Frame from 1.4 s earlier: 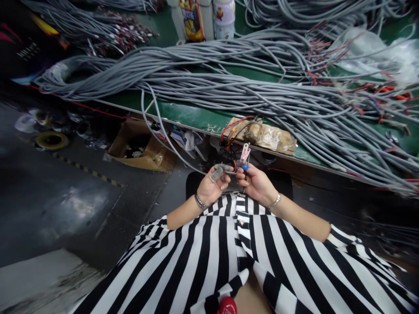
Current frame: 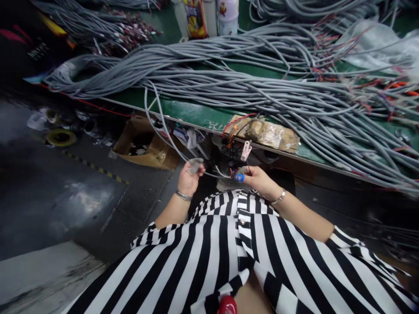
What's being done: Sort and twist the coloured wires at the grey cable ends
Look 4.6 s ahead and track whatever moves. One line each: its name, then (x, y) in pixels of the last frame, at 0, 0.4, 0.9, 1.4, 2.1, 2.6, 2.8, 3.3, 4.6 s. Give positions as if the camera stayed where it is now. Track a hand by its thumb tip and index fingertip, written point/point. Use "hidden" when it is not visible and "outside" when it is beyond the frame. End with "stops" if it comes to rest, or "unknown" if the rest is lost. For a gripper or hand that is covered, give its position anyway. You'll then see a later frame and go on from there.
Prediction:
grey cable with coloured wire ends: (174, 147) (173, 150) (170, 153) (168, 154) (167, 156) (169, 156) (169, 156) (155, 156) (155, 151)
left hand: (200, 163)/(201, 162) (225, 175)/(227, 179) (225, 182)/(223, 183) (211, 169)/(214, 171) (216, 177)/(216, 179) (218, 181)/(218, 181) (217, 183)/(219, 183) (222, 190)/(225, 188) (225, 184)/(231, 175)
right hand: (235, 178)/(238, 179) (238, 174)/(239, 172) (224, 177)/(230, 179) (251, 175)/(251, 178) (231, 174)/(225, 164) (222, 181)/(222, 160) (223, 178)/(223, 182) (228, 176)/(239, 180) (229, 187)/(237, 184)

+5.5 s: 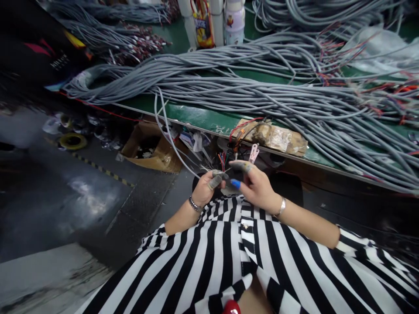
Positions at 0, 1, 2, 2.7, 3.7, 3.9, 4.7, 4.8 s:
grey cable with coloured wire ends: (178, 154) (164, 149) (169, 146) (164, 154) (167, 147) (168, 147) (169, 151) (168, 153)
left hand: (222, 178)/(224, 179) (236, 169)/(239, 163) (244, 170)/(247, 166) (232, 187)/(235, 181) (240, 167)/(242, 160) (241, 167)/(244, 161) (234, 182)/(236, 175) (231, 187)/(233, 180)
right hand: (235, 182)/(230, 165) (257, 149)/(254, 162) (266, 141)/(253, 155) (249, 175)/(248, 185) (262, 142)/(250, 157) (262, 140)/(252, 155) (269, 148)/(253, 161) (267, 150)/(254, 162)

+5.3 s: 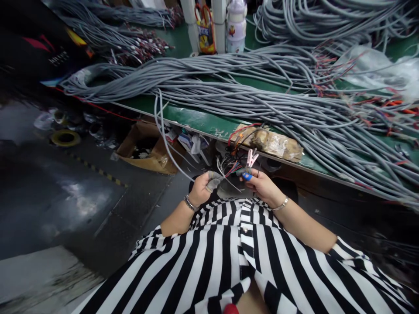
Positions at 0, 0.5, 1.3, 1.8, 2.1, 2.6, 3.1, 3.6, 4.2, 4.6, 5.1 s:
grey cable with coloured wire ends: (171, 157) (175, 150) (178, 153) (177, 154) (179, 151) (179, 144) (187, 134) (199, 132) (193, 137) (190, 136) (200, 131)
left hand: (219, 180)/(221, 180) (225, 182)/(225, 188) (228, 188)/(226, 191) (225, 190)/(227, 188) (229, 202)/(231, 200) (226, 184)/(230, 182) (243, 168)/(242, 167) (246, 171)/(243, 171) (236, 192)/(236, 193) (231, 182)/(232, 179) (243, 179)/(241, 178)
right hand: (243, 176)/(240, 176) (239, 187)/(235, 183) (238, 192)/(228, 191) (237, 191)/(231, 190) (236, 190)/(232, 190) (263, 162)/(263, 173) (258, 153)/(251, 164) (258, 148)/(252, 160) (266, 156)/(254, 167) (262, 148)/(247, 160) (258, 147)/(249, 157)

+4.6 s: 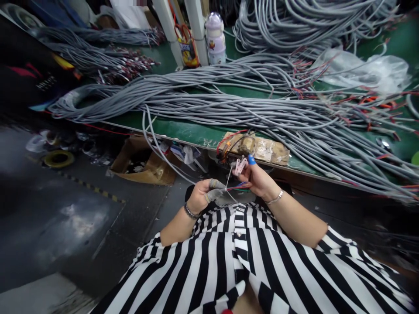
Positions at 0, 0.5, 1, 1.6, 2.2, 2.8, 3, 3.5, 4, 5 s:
grey cable with coloured wire ends: (165, 159) (166, 158) (169, 162) (158, 173) (130, 134) (130, 134) (130, 134) hidden hidden hidden
grey cable with coloured wire ends: hidden hidden hidden hidden hidden (211, 110) (189, 84) (172, 146) (170, 179) (163, 175)
left hand: (221, 193)/(223, 189) (233, 188)/(232, 187) (230, 207)/(230, 205) (212, 183)/(210, 177) (204, 135)/(204, 126) (219, 111)/(217, 114) (208, 83)/(205, 88) (216, 173)/(214, 173) (205, 197)/(205, 196) (212, 189)/(213, 193)
right hand: (248, 156)/(236, 168) (243, 155)/(237, 165) (251, 155)/(241, 169) (247, 166)/(244, 173) (264, 148)/(261, 150) (262, 152)/(258, 147) (262, 151)/(258, 147) (275, 143)/(263, 141) unknown

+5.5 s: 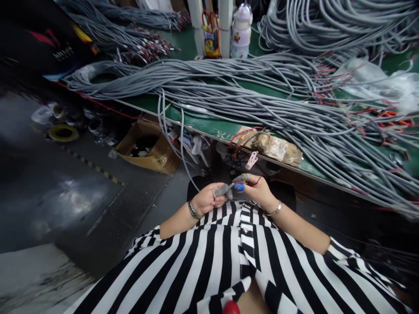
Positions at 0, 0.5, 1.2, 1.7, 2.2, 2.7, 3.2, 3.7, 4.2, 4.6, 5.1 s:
grey cable with coloured wire ends: (182, 154) (183, 157) (183, 152) (184, 148) (184, 146) (186, 146) (187, 143) (185, 144) (182, 144) (182, 144) hidden
left hand: (229, 192)/(224, 193) (230, 198)/(226, 200) (236, 194)/(235, 191) (233, 187)/(233, 183) (241, 168)/(239, 166) (244, 172)/(240, 170) (240, 179)/(238, 176) (234, 184)/(234, 180) (231, 161)/(232, 156) (229, 125)/(229, 118) (246, 62)/(236, 74)
right hand: (236, 187)/(234, 183) (238, 197)/(237, 197) (249, 185)/(250, 192) (263, 162)/(260, 174) (263, 150)/(252, 164) (263, 147)/(252, 163) (267, 151)/(253, 164) (262, 156)/(250, 169) (267, 157)/(256, 168) (252, 166)/(247, 177) (238, 180)/(241, 186)

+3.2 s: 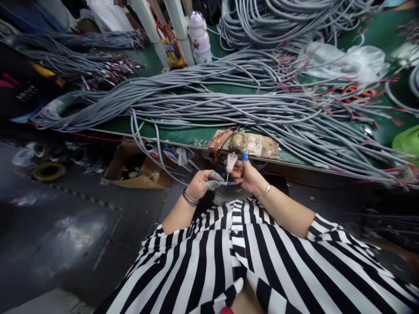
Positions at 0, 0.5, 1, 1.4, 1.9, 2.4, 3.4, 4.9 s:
grey cable with coloured wire ends: hidden hidden hidden hidden (184, 80) (162, 169) (146, 177) (139, 177)
left hand: (221, 184)/(221, 180) (218, 190)/(219, 186) (211, 167)/(212, 161) (204, 132)/(203, 124) (198, 71)/(194, 83) (185, 200)/(180, 198) (186, 159)/(192, 164) (212, 192)/(214, 193)
right hand: (243, 150)/(234, 165) (240, 156)/(233, 170) (245, 156)/(239, 168) (232, 168)/(232, 178) (223, 185)/(228, 189) (227, 192)/(213, 192) (204, 211)/(206, 210) (219, 183)/(222, 186)

